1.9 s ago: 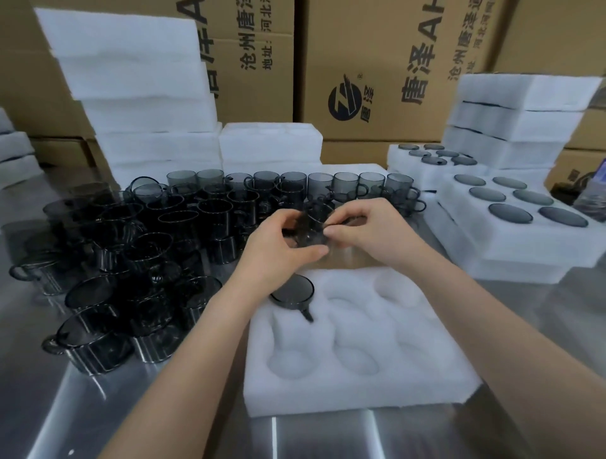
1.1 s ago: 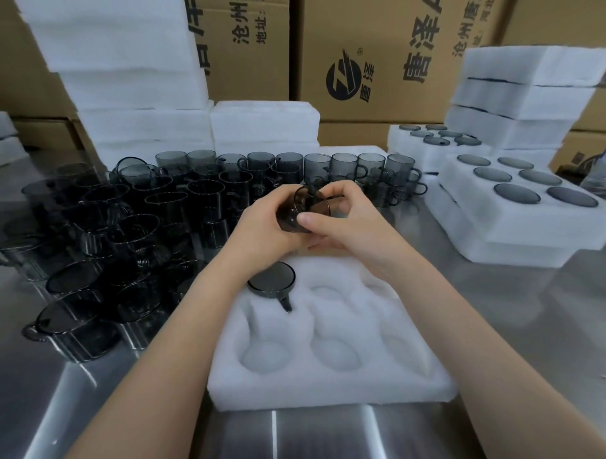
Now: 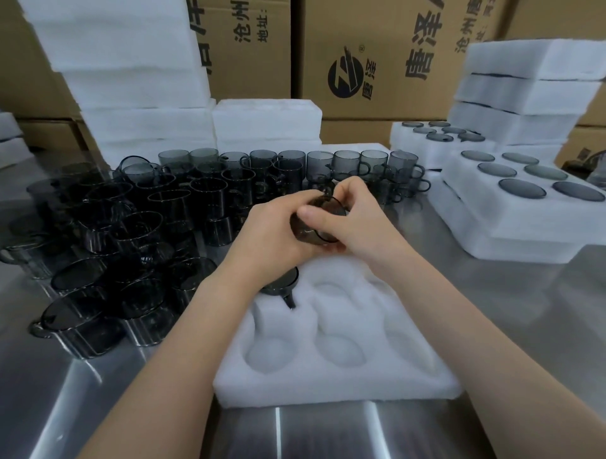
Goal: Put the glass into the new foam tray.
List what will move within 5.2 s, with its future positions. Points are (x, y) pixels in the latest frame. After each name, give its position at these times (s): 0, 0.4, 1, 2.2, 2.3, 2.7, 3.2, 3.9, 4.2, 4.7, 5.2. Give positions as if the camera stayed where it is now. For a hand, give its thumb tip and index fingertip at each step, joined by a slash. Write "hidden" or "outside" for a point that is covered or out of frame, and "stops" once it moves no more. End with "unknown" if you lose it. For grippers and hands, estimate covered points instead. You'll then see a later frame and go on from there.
smoky glass cup with handle: (317, 221) (315, 204) (321, 197) (296, 187) (305, 190) (325, 211) (325, 193) (333, 202) (330, 204) (313, 191) (329, 194)
left hand: (337, 247)/(335, 205) (335, 239)/(318, 178) (313, 222)/(311, 171) (300, 184)/(286, 176) (305, 196)/(292, 173) (326, 234)/(323, 178) (317, 222)/(313, 169) (326, 226)/(326, 175) (329, 233)/(326, 179) (324, 218)/(304, 178) (325, 194)/(323, 179)
right hand: (298, 211)/(335, 205) (335, 180)/(321, 185) (344, 181)/(336, 179) (330, 192)/(328, 185) (345, 173)/(332, 170) (327, 197)/(331, 183) (339, 190)/(317, 173) (348, 175)/(327, 183) (339, 174)/(312, 192) (332, 186)/(314, 167) (320, 197)/(315, 174)

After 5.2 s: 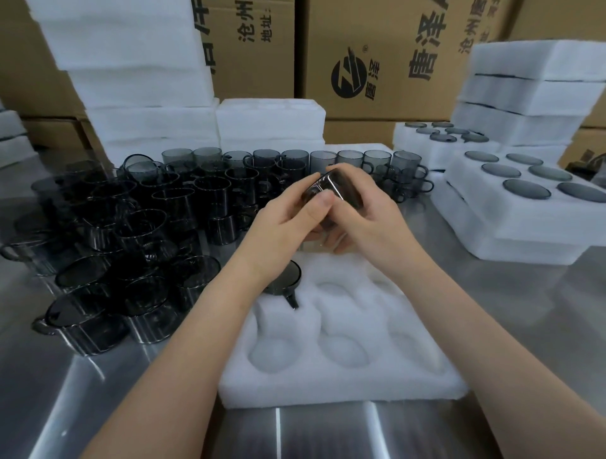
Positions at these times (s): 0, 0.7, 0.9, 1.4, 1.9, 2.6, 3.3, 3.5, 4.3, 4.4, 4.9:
smoky glass cup with handle: (333, 193) (337, 191) (330, 196) (337, 200) (331, 205) (332, 209) (326, 219) (331, 229) (331, 275) (322, 280) (331, 279)
left hand: (330, 193)/(327, 178) (318, 189)/(312, 153) (302, 191)/(304, 149) (341, 238)/(331, 178) (350, 251)/(334, 175) (350, 244)/(342, 171) (296, 207)/(319, 176) (267, 184)/(289, 180) (288, 194)/(304, 215) (288, 195)/(305, 214) (287, 207)/(295, 221)
right hand: (324, 196)/(320, 173) (356, 163)/(325, 173) (346, 172)/(314, 187) (360, 165)/(328, 170) (344, 173)/(306, 185) (349, 172)/(321, 181) (336, 199)/(326, 184) (344, 223)/(327, 188) (329, 288)/(296, 259) (318, 293)/(296, 257) (335, 239)/(314, 235)

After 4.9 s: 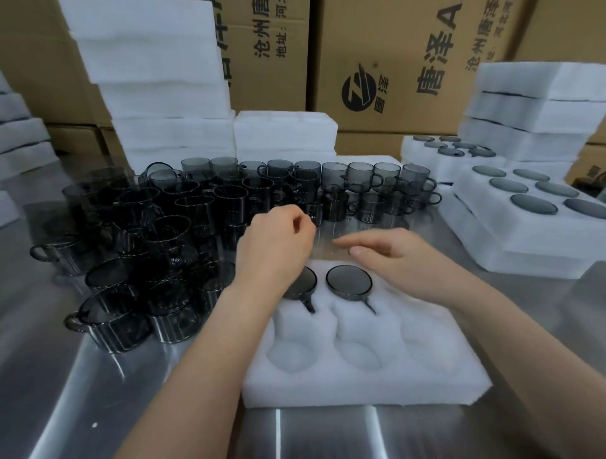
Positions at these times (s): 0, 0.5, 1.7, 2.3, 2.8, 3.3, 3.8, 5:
smoky glass cup with handle: (215, 283) (234, 286) (342, 214) (336, 216) (353, 236) (349, 230) (348, 224) (351, 240)
left hand: (304, 216)/(311, 230) (241, 269)/(265, 263) (305, 218)/(320, 157) (337, 250)/(337, 189) (352, 261)/(363, 207) (346, 259)/(357, 204) (341, 260)/(348, 198) (355, 265)/(362, 212)
right hand: (349, 248)/(328, 244) (347, 269)/(342, 272) (353, 203)/(336, 196) (358, 218)/(345, 194) (359, 208)/(362, 219) (337, 247)/(356, 210) (367, 213)/(345, 204) (347, 217)/(373, 219)

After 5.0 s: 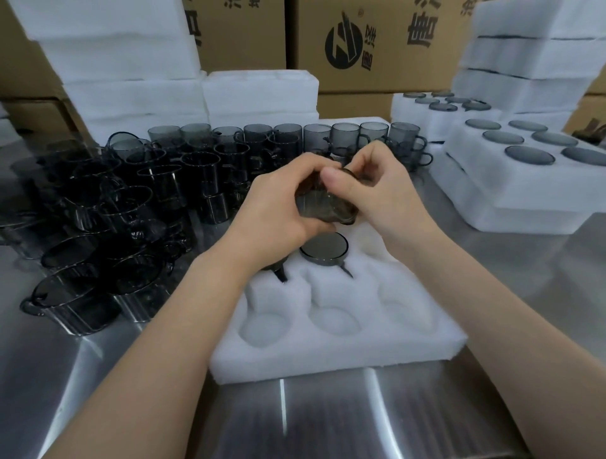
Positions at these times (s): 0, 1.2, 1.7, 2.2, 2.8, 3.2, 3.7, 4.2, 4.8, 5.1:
smoky glass cup with handle: (327, 200) (320, 176) (309, 157) (315, 167) (333, 166) (333, 174) (336, 177) (340, 185) (328, 186) (333, 187)
left hand: (336, 229)/(340, 169) (344, 206)/(321, 155) (317, 182)/(305, 143) (316, 169)/(317, 155) (321, 171)/(312, 129) (347, 209)/(330, 160) (334, 215)/(327, 152) (341, 228)/(343, 142) (355, 216)/(331, 137) (349, 225)/(335, 135)
right hand: (323, 175)/(353, 177) (351, 151)/(345, 163) (344, 157)/(331, 184) (351, 141)/(341, 179) (340, 142)/(309, 150) (345, 151)/(332, 149) (350, 140)/(312, 163) (349, 147)/(318, 165) (327, 175)/(318, 159) (343, 154)/(321, 150)

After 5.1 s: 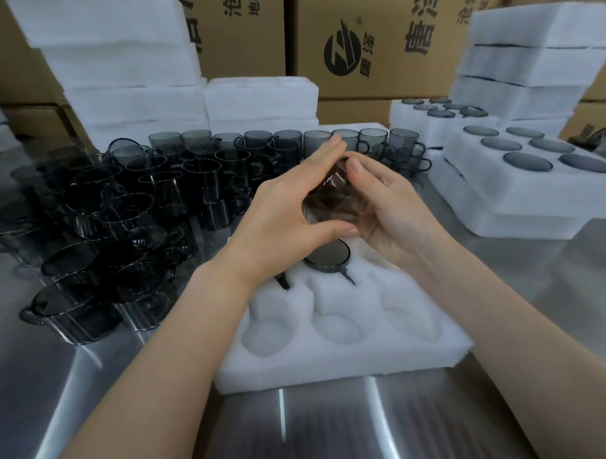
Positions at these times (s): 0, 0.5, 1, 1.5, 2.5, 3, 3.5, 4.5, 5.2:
smoky glass cup with handle: (334, 194) (337, 184) (334, 183) (372, 218) (380, 251) stops
smoky glass cup with handle: (346, 140) (346, 140) (346, 140) (346, 140) (346, 140) (343, 143) (344, 148) (321, 197) (313, 186)
left hand: (351, 232)/(337, 142) (357, 220)/(340, 135) (340, 213)/(334, 150) (315, 206)/(330, 169) (316, 210)/(329, 215) (317, 217)/(326, 226) (315, 217)/(326, 226) (330, 221)/(326, 163) (332, 212)/(315, 155)
right hand: (345, 161)/(323, 158) (354, 149)/(324, 149) (385, 131)/(331, 144) (382, 226)/(361, 187) (357, 248)/(334, 222) (357, 143)/(349, 125) (352, 138)/(350, 140) (308, 199)/(329, 185) (320, 199)/(329, 173)

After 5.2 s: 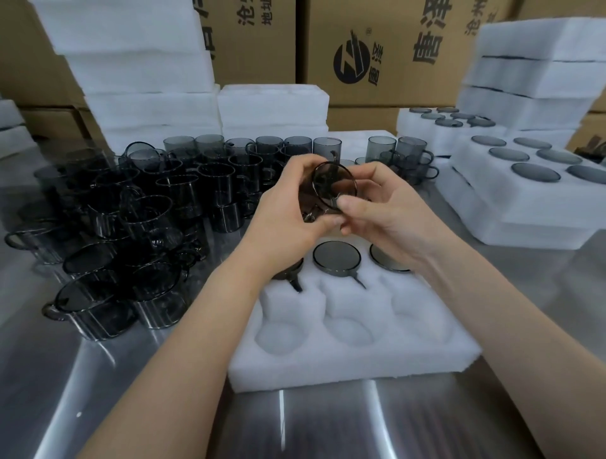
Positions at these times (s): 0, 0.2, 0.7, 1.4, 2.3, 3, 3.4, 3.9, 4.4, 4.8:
smoky glass cup with handle: (327, 192) (339, 201) (326, 179) (342, 210) (337, 210) (325, 177) (327, 182) (314, 175) (332, 184) (336, 182)
left hand: (343, 218)/(328, 163) (352, 229)/(343, 176) (355, 205)/(328, 155) (357, 243)/(353, 188) (356, 239)/(348, 187) (346, 185)/(324, 169) (350, 205)/(316, 170) (336, 172)/(313, 173) (350, 198)/(331, 169) (334, 177)/(344, 169)
right hand: (334, 205)/(342, 180) (325, 204)/(356, 190) (359, 165)/(326, 166) (346, 175)/(367, 188) (340, 182)/(362, 189) (359, 168)/(335, 160) (353, 178)/(351, 204) (343, 194)/(333, 175) (355, 165)/(360, 216) (355, 171)/(336, 155)

